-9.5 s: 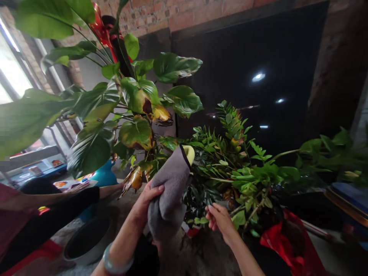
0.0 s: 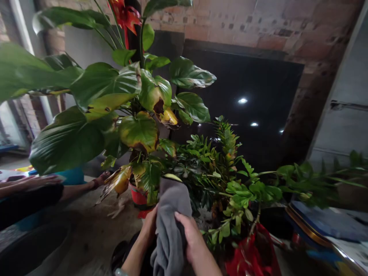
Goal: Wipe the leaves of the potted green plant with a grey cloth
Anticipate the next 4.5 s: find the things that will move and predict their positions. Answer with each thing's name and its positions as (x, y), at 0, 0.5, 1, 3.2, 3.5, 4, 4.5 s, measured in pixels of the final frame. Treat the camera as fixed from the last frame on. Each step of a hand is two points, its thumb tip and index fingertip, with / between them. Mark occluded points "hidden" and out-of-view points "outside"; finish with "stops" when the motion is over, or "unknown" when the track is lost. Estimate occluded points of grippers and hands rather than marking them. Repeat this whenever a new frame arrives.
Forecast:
grey cloth with yellow-green underside: (171, 226) (171, 226) (180, 231) (176, 247) (193, 230) (210, 203) (189, 250)
right hand: (174, 215)/(174, 215) (175, 212)/(175, 212) (184, 221)/(183, 218) (180, 231)/(181, 232) (198, 210)/(195, 206) (212, 204)/(210, 199) (191, 247)/(194, 238)

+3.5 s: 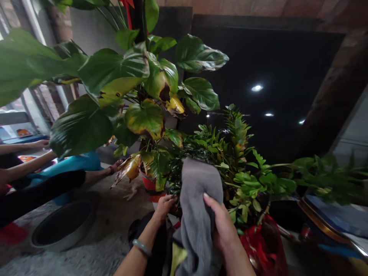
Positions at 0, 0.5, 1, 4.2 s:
grey cloth with yellow-green underside: (199, 215) (216, 191) (195, 231) (183, 234)
left hand: (180, 198)/(176, 204) (176, 204)/(180, 205) (190, 218)/(189, 214) (171, 187)/(177, 194)
right hand: (204, 197)/(201, 193) (218, 192)/(217, 188) (197, 229)/(200, 222) (189, 219)/(188, 222)

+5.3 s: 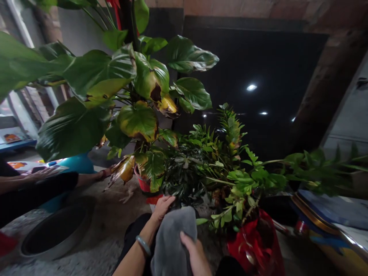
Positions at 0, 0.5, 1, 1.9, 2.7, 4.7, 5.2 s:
grey cloth with yellow-green underside: (174, 242) (189, 233) (174, 222) (166, 227) (176, 209) (177, 242) hidden
left hand: (178, 195)/(176, 201) (176, 197)/(176, 198) (163, 196)/(164, 198) (166, 234)/(161, 222) (174, 210)/(177, 194) (171, 244)/(175, 233) unknown
right hand: (182, 227)/(181, 229) (194, 216)/(188, 221) (179, 210)/(177, 213) (210, 191)/(213, 189) (199, 211)/(196, 215) (211, 217)/(212, 226) (222, 199)/(221, 199)

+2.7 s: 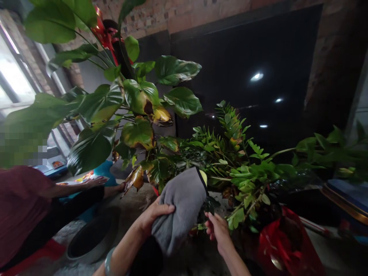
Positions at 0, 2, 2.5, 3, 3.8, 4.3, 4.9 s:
grey cloth with yellow-green underside: (179, 209) (186, 242) hidden hidden (176, 192) (172, 200) (169, 186)
left hand: (175, 209)/(180, 195) (179, 242)/(185, 234) unknown
right hand: (206, 211)/(205, 215) (220, 216)/(222, 225) (231, 197)/(229, 198) (235, 208)/(235, 210) (232, 210)/(229, 207) (231, 210)/(228, 206) (232, 208)/(227, 204)

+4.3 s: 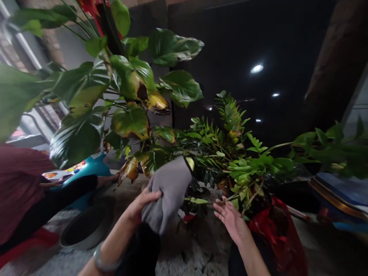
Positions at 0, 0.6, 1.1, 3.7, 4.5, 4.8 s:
grey cloth with yellow-green underside: (167, 193) (164, 179) (158, 182) (180, 173) (192, 221) (153, 174)
left hand: (165, 197)/(166, 192) (167, 188)/(164, 186) (162, 189)/(161, 189) (179, 174)/(180, 175) (191, 221)/(191, 217) (154, 176)/(153, 174)

